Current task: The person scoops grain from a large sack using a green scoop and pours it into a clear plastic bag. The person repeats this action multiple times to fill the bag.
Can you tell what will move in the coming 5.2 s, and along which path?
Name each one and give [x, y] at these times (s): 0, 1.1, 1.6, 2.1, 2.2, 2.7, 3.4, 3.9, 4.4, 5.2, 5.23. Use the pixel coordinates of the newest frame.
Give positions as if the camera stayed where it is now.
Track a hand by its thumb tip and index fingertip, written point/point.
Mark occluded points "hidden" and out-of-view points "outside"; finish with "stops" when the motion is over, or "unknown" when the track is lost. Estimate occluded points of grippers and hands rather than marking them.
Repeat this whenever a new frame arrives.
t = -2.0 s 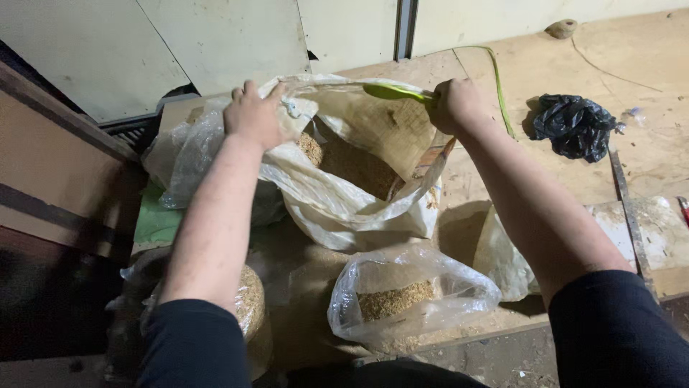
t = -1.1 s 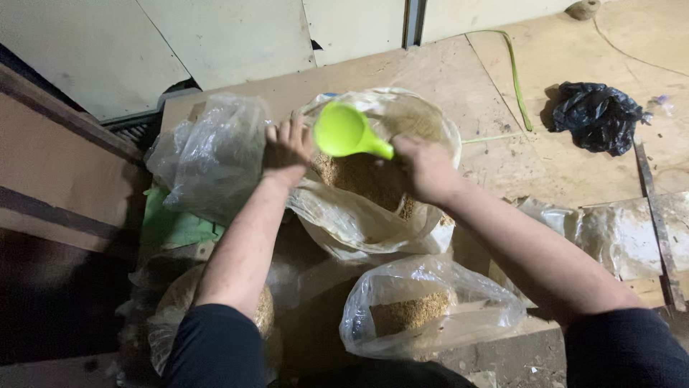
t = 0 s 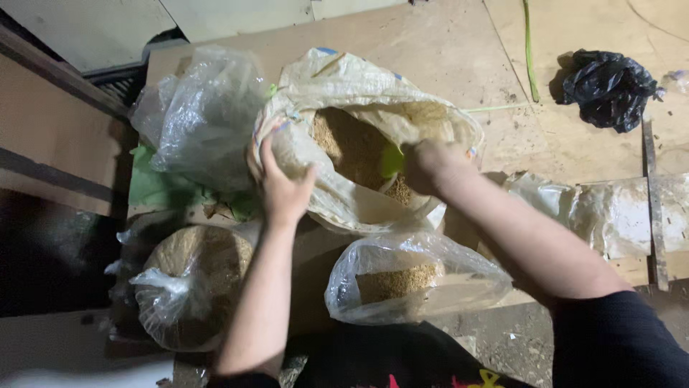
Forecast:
green plastic scoop: [393, 161] hidden [359, 120] [386, 141] [395, 162] [403, 215] [406, 159] [373, 141] [366, 161] [366, 132] [368, 130]
large white woven grain sack: [361, 145] [357, 131] [351, 122] [351, 122] [351, 122] [351, 122] [351, 122] [351, 116] [349, 112] stops
open clear plastic bag partly filled with grain: [411, 280] [411, 280] [411, 280] [399, 241] [399, 241] [387, 241] [394, 242] [387, 252] stops
left hand: [317, 169]/[267, 137] [317, 186]/[288, 154] [321, 205]/[294, 178] [342, 226]/[324, 199] [339, 225]/[322, 203] [330, 217]/[327, 218] [327, 211]/[313, 196] [342, 182]/[303, 174] [339, 180]/[314, 161] [324, 186]/[296, 165] [324, 189]/[296, 168]
right hand: [413, 166]/[430, 159] [346, 166]/[346, 162] [388, 133]/[385, 131] [436, 152]/[419, 147] [439, 166]/[417, 162] [440, 227]/[428, 215] [431, 177]/[434, 165] [377, 162]/[398, 161] [362, 167]/[364, 156] [383, 146]/[384, 147] [386, 145]/[386, 146]

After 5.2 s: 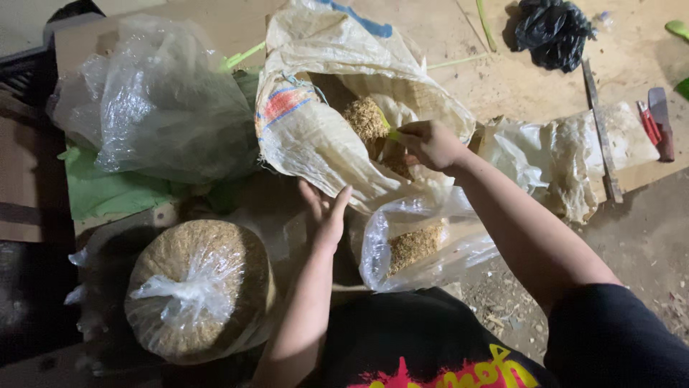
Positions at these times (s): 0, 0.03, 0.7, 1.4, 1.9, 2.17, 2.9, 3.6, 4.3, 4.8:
green plastic scoop: [376, 123] [378, 121] [422, 132] [439, 212] [437, 222] [463, 152] [361, 121] [378, 122] [400, 123] [426, 163]
large white woven grain sack: [355, 108] [357, 106] [358, 122] [358, 122] [358, 122] [358, 122] [353, 101] [357, 112] [340, 118] [340, 118]
open clear plastic bag partly filled with grain: [420, 244] [420, 244] [431, 233] [421, 234] [430, 228] [432, 230] [412, 245] [412, 245] [428, 235] [442, 228]
left hand: [346, 188]/[303, 168] [346, 191]/[303, 171] [377, 223]/[363, 220] [365, 210]/[361, 217] [366, 210]/[363, 217] [363, 217]/[352, 214] [357, 197]/[310, 171] [345, 192]/[311, 173] [357, 224]/[340, 213] [361, 217]/[356, 223]
right hand: [398, 137]/[395, 137] [402, 135]/[397, 135] [459, 144]/[444, 140] [480, 222]/[464, 214] [482, 228]/[466, 217] [505, 179]/[496, 162] [376, 117]/[388, 123] [375, 170]/[366, 163] [426, 137]/[415, 129] [468, 171]/[450, 174]

